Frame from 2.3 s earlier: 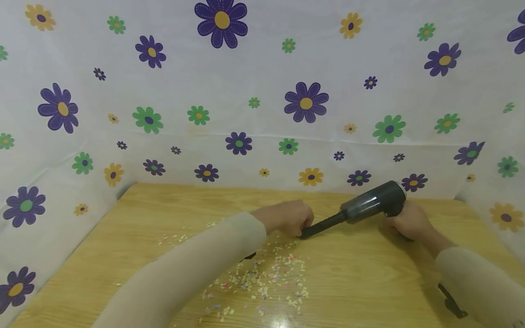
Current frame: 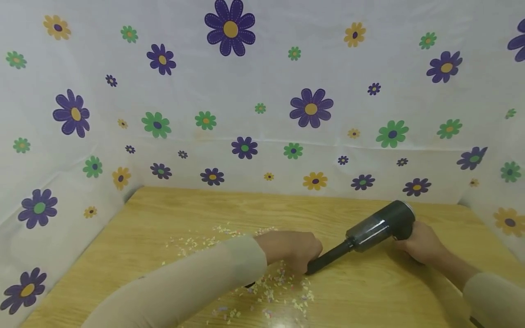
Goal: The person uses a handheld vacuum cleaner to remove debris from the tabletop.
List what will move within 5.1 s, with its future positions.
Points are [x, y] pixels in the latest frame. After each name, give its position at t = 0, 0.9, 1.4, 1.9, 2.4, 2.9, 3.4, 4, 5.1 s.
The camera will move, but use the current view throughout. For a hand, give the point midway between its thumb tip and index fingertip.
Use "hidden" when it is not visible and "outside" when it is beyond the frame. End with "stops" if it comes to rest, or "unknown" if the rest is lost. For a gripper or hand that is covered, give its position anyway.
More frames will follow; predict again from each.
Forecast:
black handheld vacuum cleaner: [375, 229] [382, 241] [380, 250] [377, 257] [377, 238] [368, 211] [354, 198] [345, 197] [325, 201]
left hand: [293, 260] [297, 274] [290, 282] [284, 287] [289, 257] [281, 220] [276, 214] [268, 212] [251, 227]
right hand: [380, 239] [387, 250] [388, 261] [384, 268] [384, 256] [373, 234] [358, 221] [351, 216] [335, 216]

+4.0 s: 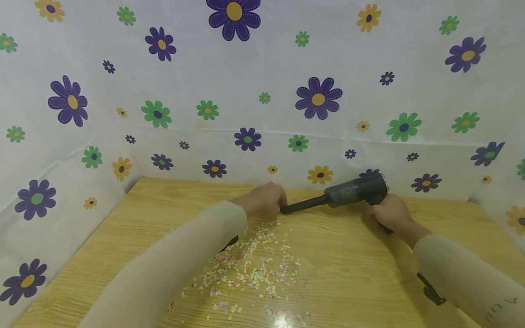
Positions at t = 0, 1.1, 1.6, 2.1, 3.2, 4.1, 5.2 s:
black handheld vacuum cleaner: [351, 192] [330, 197] [349, 194] [358, 200] [362, 209] [341, 205] [358, 214]
left hand: [271, 206] [253, 222] [271, 218] [279, 225] [276, 224] [260, 224] [271, 227]
right hand: [356, 213] [340, 212] [352, 208] [364, 216] [367, 229] [347, 220] [358, 217]

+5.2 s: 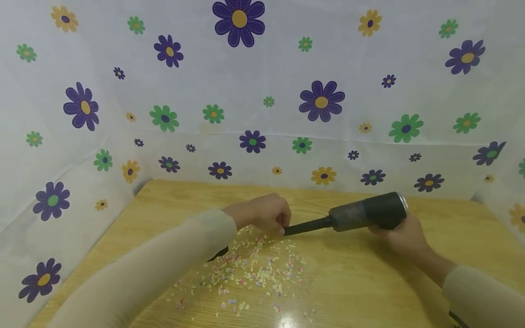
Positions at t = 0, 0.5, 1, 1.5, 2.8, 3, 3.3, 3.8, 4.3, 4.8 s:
black handheld vacuum cleaner: [361, 214] [369, 213] [371, 217] [353, 212] [328, 205] [327, 204] [322, 202] [315, 196] [318, 199] [310, 202]
left hand: [275, 227] [284, 232] [286, 239] [273, 237] [255, 233] [254, 233] [250, 232] [248, 227] [253, 233] [244, 236]
right hand: [361, 217] [372, 212] [373, 214] [358, 209] [335, 202] [333, 201] [327, 200] [324, 196] [329, 201] [320, 202]

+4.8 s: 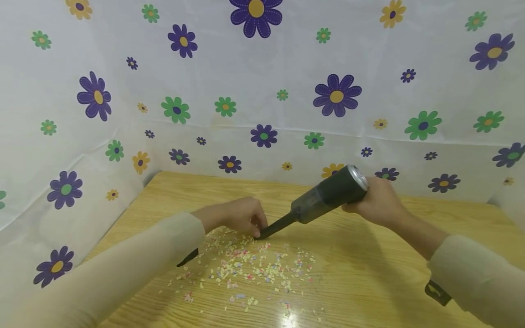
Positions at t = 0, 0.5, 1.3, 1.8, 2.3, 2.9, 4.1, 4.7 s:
black handheld vacuum cleaner: [322, 199] [313, 198] [295, 202] [284, 204] [277, 202] [273, 203] [289, 185] [286, 190]
left hand: [254, 231] [245, 230] [228, 230] [216, 230] [210, 229] [208, 230] [227, 207] [227, 212]
right hand: [332, 199] [324, 199] [306, 203] [294, 205] [288, 204] [286, 205] [302, 192] [299, 195]

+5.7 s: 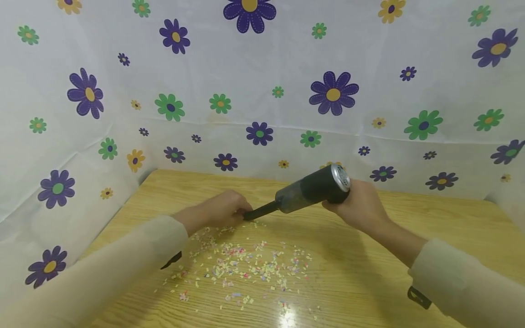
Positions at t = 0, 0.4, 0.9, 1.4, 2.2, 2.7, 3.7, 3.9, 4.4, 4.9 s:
black handheld vacuum cleaner: [304, 191] [317, 194] [310, 196] [309, 202] [297, 181] [285, 184] [243, 189] [239, 190] [243, 192] [255, 195]
left hand: [240, 215] [249, 217] [242, 219] [239, 229] [239, 201] [227, 205] [189, 211] [185, 213] [189, 212] [201, 216]
right hand: [317, 193] [329, 194] [321, 195] [320, 201] [310, 186] [297, 189] [258, 193] [254, 193] [257, 195] [269, 197]

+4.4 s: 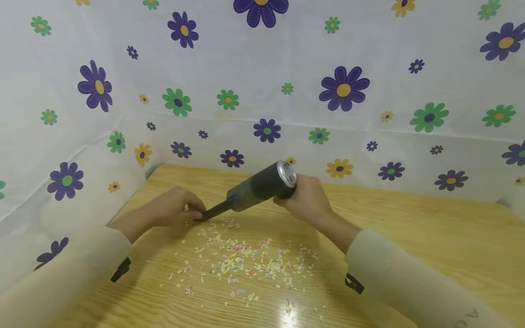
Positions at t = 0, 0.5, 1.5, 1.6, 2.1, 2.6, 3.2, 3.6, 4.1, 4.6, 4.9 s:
black handheld vacuum cleaner: [254, 190] [267, 192] [291, 191] [294, 191] [281, 195] [264, 196] [240, 194] [242, 195] [250, 195] stops
left hand: [200, 213] [212, 217] [232, 218] [234, 219] [222, 221] [208, 220] [189, 214] [189, 216] [190, 218] stops
right hand: [270, 192] [282, 194] [306, 192] [308, 193] [296, 197] [279, 198] [253, 196] [254, 197] [261, 198] stops

